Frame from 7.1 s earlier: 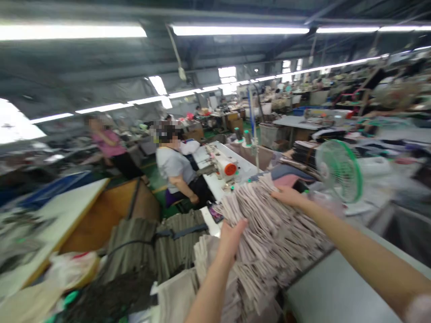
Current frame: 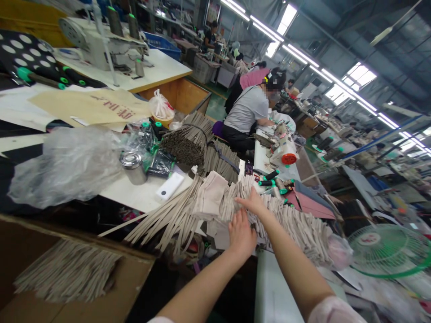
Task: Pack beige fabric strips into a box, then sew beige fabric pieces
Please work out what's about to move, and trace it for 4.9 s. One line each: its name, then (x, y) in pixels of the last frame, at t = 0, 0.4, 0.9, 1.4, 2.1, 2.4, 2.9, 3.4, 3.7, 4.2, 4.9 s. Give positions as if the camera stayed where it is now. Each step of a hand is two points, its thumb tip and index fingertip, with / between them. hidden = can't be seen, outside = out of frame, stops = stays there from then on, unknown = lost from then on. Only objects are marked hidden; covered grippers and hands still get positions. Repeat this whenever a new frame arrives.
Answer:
left hand: (251, 231)/(244, 209) (235, 225)/(227, 213) (247, 228)/(242, 211) (221, 225)/(223, 221) (234, 219)/(236, 211) (229, 229)/(227, 215) (217, 220)/(217, 221) (197, 222)/(197, 220) (202, 202)/(191, 200) (193, 220)/(193, 215) (206, 224)/(203, 214)
right hand: (236, 201)/(253, 186) (243, 202)/(255, 186) (233, 202)/(250, 185) (238, 204)/(250, 184) (229, 201)/(248, 185) (232, 205)/(244, 184) (232, 204)/(245, 184) (231, 204)/(243, 185) (228, 205)/(237, 185) (205, 202)/(204, 194) (209, 194)/(208, 193)

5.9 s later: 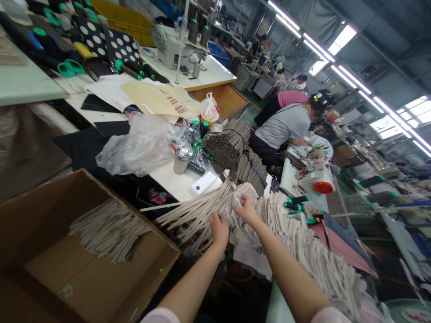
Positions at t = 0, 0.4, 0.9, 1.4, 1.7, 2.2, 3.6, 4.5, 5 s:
small stack of beige fabric pieces: (244, 199) (245, 199) (245, 198) (243, 195) (245, 195) (261, 180) (290, 201) (291, 196) hidden
thick bundle of beige fabric pieces: (271, 214) (271, 214) (271, 214) (271, 214) (271, 214) (271, 214) (269, 217) (274, 215) (279, 195)
left hand: (222, 221)/(222, 211) (229, 223)/(229, 210) (234, 226)/(237, 213) (231, 194)/(230, 201) (236, 195)/(236, 201) (254, 186)/(249, 185) (249, 209)/(247, 216) (263, 209)/(259, 211) (257, 198)/(254, 193)
right hand: (237, 210)/(241, 199) (238, 210)/(242, 200) (234, 208)/(242, 198) (232, 206)/(251, 196) (235, 205)/(252, 195) (256, 200)/(272, 180) (288, 216)/(294, 202) (287, 212)/(290, 196) (297, 213)/(322, 187)

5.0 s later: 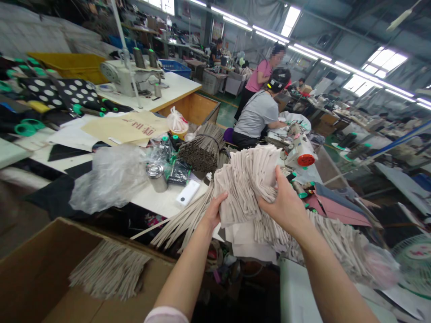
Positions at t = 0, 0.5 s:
thick bundle of beige fabric pieces: (248, 184) (176, 231)
left hand: (228, 193)/(230, 189) (122, 256)/(129, 232)
right hand: (259, 196)/(275, 165) (173, 246)/(185, 222)

